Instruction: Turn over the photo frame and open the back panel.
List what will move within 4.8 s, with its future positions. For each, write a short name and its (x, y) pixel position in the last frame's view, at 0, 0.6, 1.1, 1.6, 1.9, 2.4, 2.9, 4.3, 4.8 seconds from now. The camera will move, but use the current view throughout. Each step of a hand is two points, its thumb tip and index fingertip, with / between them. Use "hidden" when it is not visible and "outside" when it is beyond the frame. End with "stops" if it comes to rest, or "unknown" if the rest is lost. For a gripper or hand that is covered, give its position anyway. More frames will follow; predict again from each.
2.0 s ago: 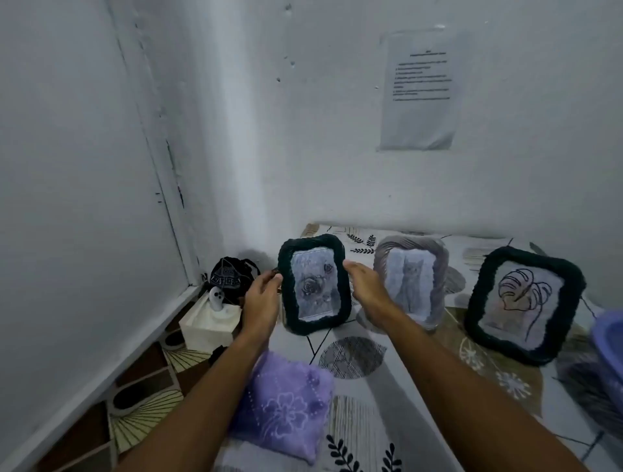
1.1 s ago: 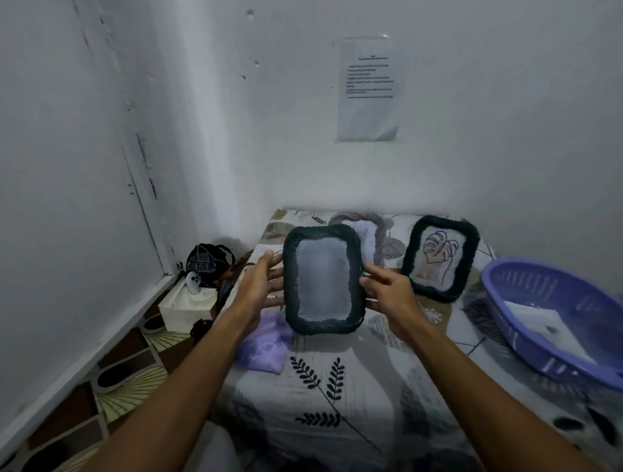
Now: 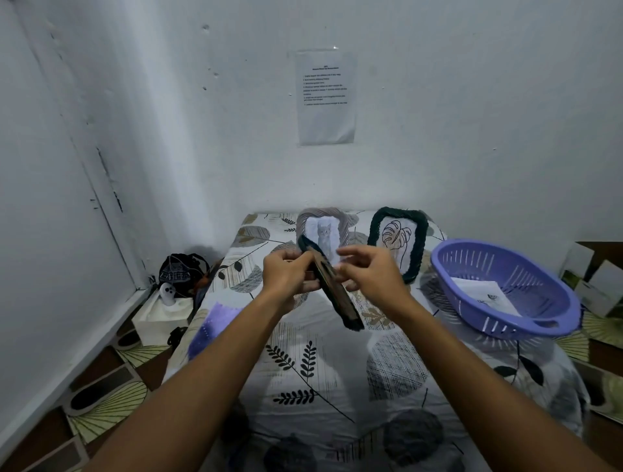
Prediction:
dark green photo frame: (330, 282) (333, 314) (326, 320) stops
brown back panel with stand: (334, 285) (333, 313) (326, 319) stops
left hand: (314, 258)/(308, 259) (298, 294)/(303, 292) (294, 300)/(299, 305) (296, 298)/(297, 305) (304, 290)/(300, 297) (308, 290)/(300, 296) (303, 292)/(299, 295) (308, 332)/(290, 327) (303, 345)/(287, 336)
right hand: (337, 266)/(335, 251) (363, 283)/(358, 291) (351, 290)/(352, 302) (353, 298)/(355, 307) (341, 289)/(345, 296) (338, 289)/(345, 294) (343, 291)/(345, 292) (346, 337)/(358, 335) (351, 344)/(362, 336)

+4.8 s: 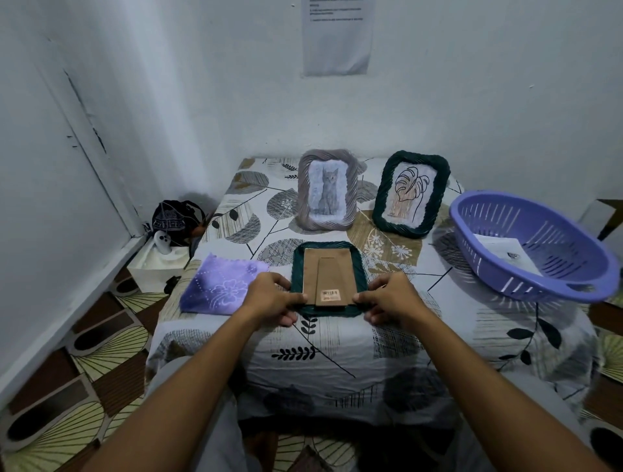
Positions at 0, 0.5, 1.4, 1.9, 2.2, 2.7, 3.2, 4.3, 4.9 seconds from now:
brown back panel with stand: (329, 276) (329, 277) (330, 277) (330, 278) (329, 278) (320, 282) stops
folded purple cloth: (224, 286) (224, 286) (224, 286) (224, 286) (224, 286) (224, 286) (229, 287) (229, 263) (227, 262)
left hand: (305, 301)/(287, 290) (306, 303)/(290, 287) (297, 302)/(290, 289) (299, 293)/(291, 292) (296, 252)/(293, 258) (285, 244)/(289, 258) (258, 290)/(248, 260) (230, 282)/(232, 252) (292, 266)/(279, 238)
right hand: (356, 301)/(369, 293) (356, 303)/(369, 288) (366, 303)/(369, 292) (365, 286)/(370, 292) (361, 258)/(363, 268) (349, 264)/(354, 273) (288, 271)/(288, 251) (245, 283)/(248, 257) (329, 241)/(329, 246)

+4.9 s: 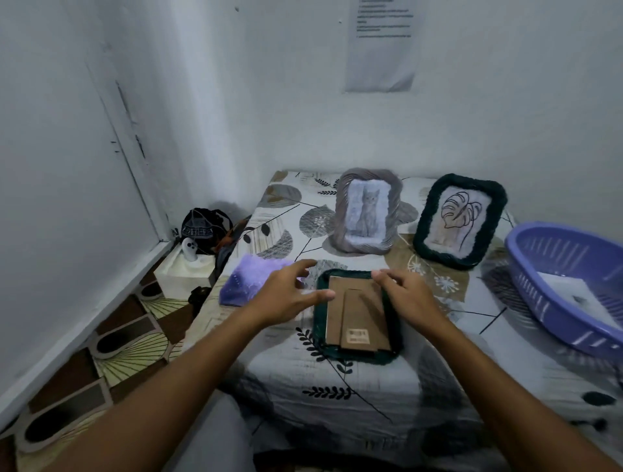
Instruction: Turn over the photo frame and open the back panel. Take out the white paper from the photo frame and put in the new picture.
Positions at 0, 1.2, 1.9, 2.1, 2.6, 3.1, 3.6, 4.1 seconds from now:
brown back panel with stand: (357, 313) (344, 311) (346, 308) (346, 306) (347, 297) (358, 306) (407, 302) (420, 311)
white paper with rose print: hidden hidden hidden (333, 342) (312, 300) (315, 284) (316, 291) (320, 291)
left hand: (334, 296)/(317, 261) (329, 286)/(323, 281) (312, 281)/(314, 282) (318, 289)/(319, 285) (320, 299)/(324, 283) (335, 302)/(334, 291) (370, 347)/(356, 290) (373, 361)/(359, 295)
right hand: (373, 270)/(371, 274) (363, 304)/(359, 300) (357, 306)/(352, 295) (358, 305)/(353, 292) (353, 298)/(360, 285) (367, 309)/(367, 291) (415, 304)/(414, 285) (429, 314)/(427, 295)

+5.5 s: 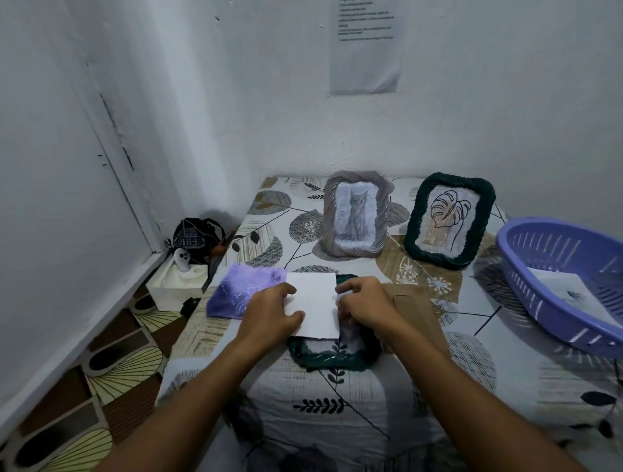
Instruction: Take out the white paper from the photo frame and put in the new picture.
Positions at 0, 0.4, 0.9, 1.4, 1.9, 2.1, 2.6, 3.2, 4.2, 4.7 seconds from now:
white paper with rose print: (312, 305) (315, 302) (377, 283) (470, 306) (515, 317) (525, 320) stops
white picture card with dark drawing: (572, 296) (572, 296) (572, 296) (572, 296) (572, 296) (572, 296) (572, 296) (569, 297) (495, 236) (350, 296)
left hand: (302, 308)/(292, 285) (301, 312)/(293, 293) (350, 279)/(339, 263) (452, 297)/(438, 272) (500, 310)/(482, 283) (506, 309)/(492, 286) (523, 257)/(508, 262) (537, 275)/(521, 269) (472, 220)/(479, 225) (324, 281)/(332, 279)
right hand: (342, 303)/(335, 293) (329, 301)/(332, 288) (394, 279)/(390, 262) (530, 285)/(530, 269) (546, 279)/(536, 275) (540, 282)/(533, 276) (593, 274)/(594, 276) (584, 312)/(606, 293) (486, 226)/(483, 236) (371, 300)/(363, 287)

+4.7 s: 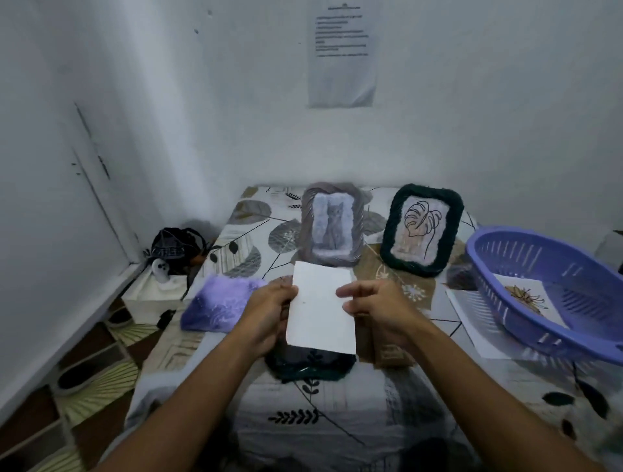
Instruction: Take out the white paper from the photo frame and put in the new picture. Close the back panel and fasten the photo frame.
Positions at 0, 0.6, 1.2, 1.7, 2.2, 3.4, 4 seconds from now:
white picture card with dark drawing: (322, 308) (304, 324) (305, 327) (304, 328) (305, 328) (308, 328) (305, 360)
left hand: (298, 293)/(306, 290) (297, 346)/(297, 315) (291, 354)/(297, 316) (286, 362)/(296, 321) (286, 362)/(293, 305) (294, 350)/(302, 294) (395, 369)/(378, 315)
right hand: (344, 311)/(336, 298) (325, 314)/(319, 300) (322, 355)/(318, 315) (325, 359)/(316, 315) (325, 360)/(318, 320) (327, 340)/(325, 294) (403, 311)/(398, 298)

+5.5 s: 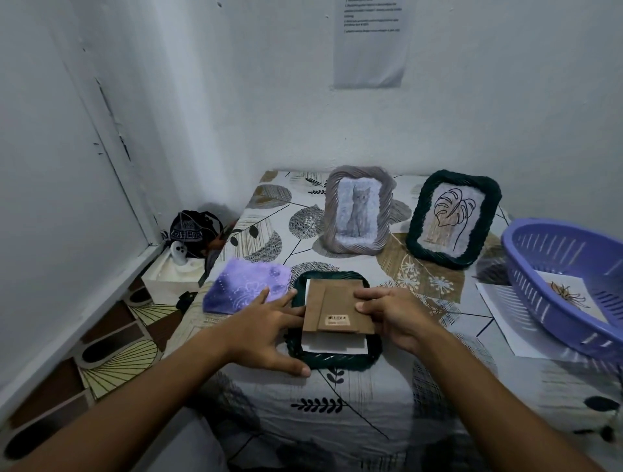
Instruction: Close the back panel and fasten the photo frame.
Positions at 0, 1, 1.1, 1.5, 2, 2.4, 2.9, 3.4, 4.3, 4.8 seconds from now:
dark green photo frame: (334, 320) (334, 320) (334, 320) (334, 320) (334, 320) (334, 320) (334, 320) (335, 320) (356, 327) (357, 327)
brown back panel with stand: (338, 307) (335, 310) (335, 311) (333, 314) (334, 318) (334, 317) (334, 317) (335, 317) (356, 325) (356, 325)
left hand: (310, 370)/(324, 319) (308, 339)/(311, 310) (307, 338)/(309, 312) (304, 340)/(306, 315) (307, 342)/(306, 319) (308, 339)/(307, 314) (309, 345)/(309, 293) (313, 294)/(300, 268) (320, 285)/(327, 279) (322, 286)/(327, 277)
right hand: (356, 313)/(350, 296) (353, 316)/(347, 299) (353, 317)/(347, 299) (353, 309)/(342, 302) (353, 308)/(345, 311) (365, 308)/(354, 299) (355, 323)/(352, 290) (370, 298)/(367, 292) (390, 286)/(380, 277) (387, 288)/(379, 280)

